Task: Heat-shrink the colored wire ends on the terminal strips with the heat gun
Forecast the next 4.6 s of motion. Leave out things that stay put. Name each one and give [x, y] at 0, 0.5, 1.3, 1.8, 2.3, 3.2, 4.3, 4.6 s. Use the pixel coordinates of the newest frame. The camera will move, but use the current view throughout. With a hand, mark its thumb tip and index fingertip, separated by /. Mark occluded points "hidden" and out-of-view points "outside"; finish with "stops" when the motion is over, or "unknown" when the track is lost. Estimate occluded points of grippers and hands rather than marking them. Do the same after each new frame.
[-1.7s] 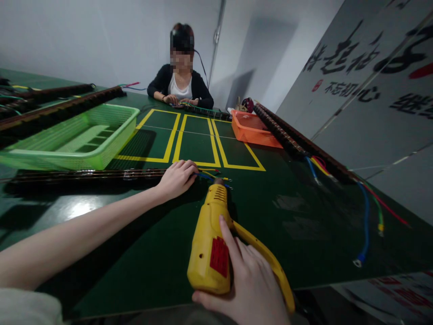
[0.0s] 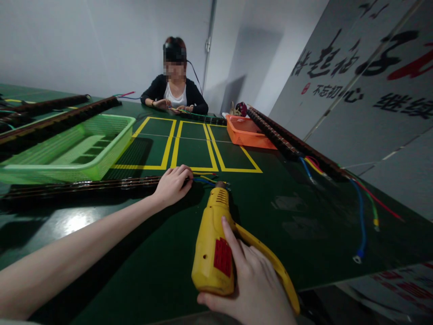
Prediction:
yellow heat gun: [216, 241] [189, 240] [237, 243] [223, 243] [196, 240] [220, 234] [204, 235] [209, 239]
long dark terminal strip with colored wires: [105, 188] [107, 189] [107, 190] [108, 188] [109, 189] [105, 190] [110, 195] [109, 195]
left hand: [191, 179]/[192, 179] [188, 178]/[192, 179] [193, 181]/[195, 176] [194, 176]/[194, 178] [193, 177]/[196, 178] [197, 180]/[194, 178] [199, 182]/[199, 183] [202, 180]/[198, 182]
right hand: [206, 300]/[228, 218] [171, 310]/[198, 217] [233, 296]/[249, 220] [215, 298]/[235, 220] [182, 307]/[204, 218] [209, 291]/[229, 216] [184, 301]/[212, 219] [194, 308]/[218, 222]

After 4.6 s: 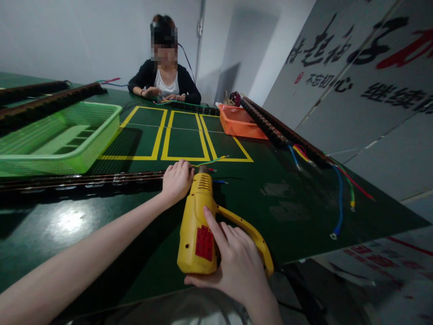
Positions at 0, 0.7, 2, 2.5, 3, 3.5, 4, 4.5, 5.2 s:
yellow heat gun: [200, 223] [230, 216] [221, 217] [217, 220] [195, 227] [220, 219] [211, 224] [207, 227] [213, 213]
long dark terminal strip with colored wires: [96, 183] [96, 183] [94, 182] [93, 182] [95, 182] [93, 182] [96, 182] [99, 183] [125, 176]
left hand: [194, 169]/[191, 171] [195, 170]/[192, 171] [192, 170]/[192, 170] [192, 169]/[192, 170] [194, 165]/[193, 171] [194, 177]/[193, 170] [192, 176]/[192, 170] [191, 179]/[195, 171] [194, 175]/[196, 171]
right hand: [185, 283]/[208, 207] [219, 254]/[242, 201] [209, 256]/[232, 200] [205, 260]/[229, 204] [180, 286]/[206, 209] [211, 261]/[232, 202] [199, 270]/[223, 208] [194, 284]/[218, 208] [221, 231]/[219, 204]

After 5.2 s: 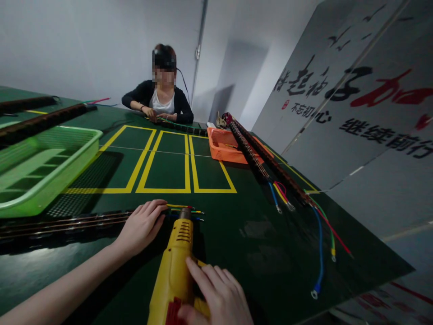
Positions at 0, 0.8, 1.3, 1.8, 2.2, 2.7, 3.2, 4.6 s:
yellow heat gun: [175, 274] [173, 271] [158, 303] [156, 306] [186, 279] [174, 300] [168, 294] [167, 291]
long dark terminal strip with colored wires: [76, 227] [55, 224] [39, 232] [55, 230] [55, 229] [53, 228] [57, 229] [61, 230]
left hand: [164, 216]/[168, 210] [167, 208]/[168, 207] [167, 205]/[164, 210] [164, 205]/[164, 205] [167, 206]/[165, 205] [164, 207]/[166, 205] [163, 207]/[166, 206] [166, 204]/[167, 205]
right hand: [177, 306]/[185, 258] [190, 257]/[192, 233] [175, 264]/[176, 231] [174, 271]/[177, 234] [203, 254]/[206, 225] [191, 265]/[193, 233] [186, 262]/[189, 230] [186, 261]/[189, 230]

